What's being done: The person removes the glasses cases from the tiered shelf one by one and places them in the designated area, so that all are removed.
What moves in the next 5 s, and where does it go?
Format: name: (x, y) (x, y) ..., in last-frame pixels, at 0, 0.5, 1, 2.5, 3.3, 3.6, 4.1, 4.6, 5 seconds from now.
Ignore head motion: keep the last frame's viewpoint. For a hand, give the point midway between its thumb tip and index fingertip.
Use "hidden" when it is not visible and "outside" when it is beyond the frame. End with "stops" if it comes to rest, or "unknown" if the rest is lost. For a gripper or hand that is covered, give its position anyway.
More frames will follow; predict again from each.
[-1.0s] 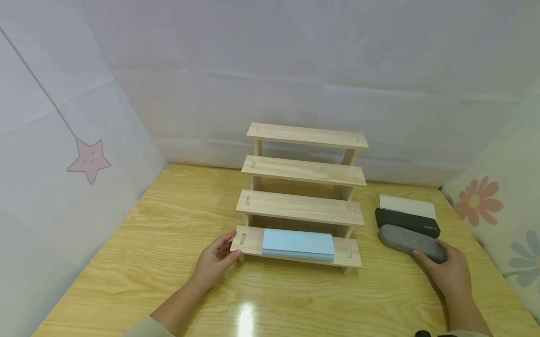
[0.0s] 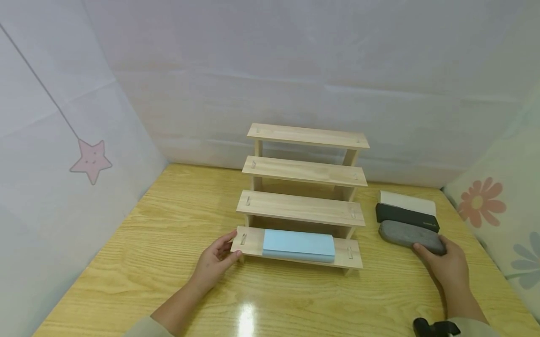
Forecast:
right hand: (425, 238) (424, 235) (422, 231) (368, 214) (327, 232) (317, 239) (305, 245) (297, 246) (297, 246)

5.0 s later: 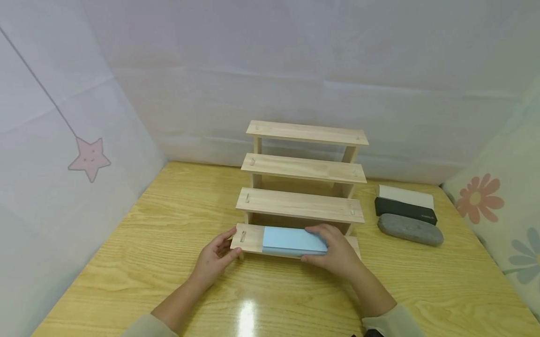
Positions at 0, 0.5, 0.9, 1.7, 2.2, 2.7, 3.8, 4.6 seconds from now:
light blue glasses case: (298, 242) (300, 240) (305, 237) (333, 221) (357, 214) (382, 214) (414, 232) (412, 249)
right hand: (296, 243) (299, 243) (306, 241) (335, 225) (358, 219) (385, 219) (415, 237) (414, 253)

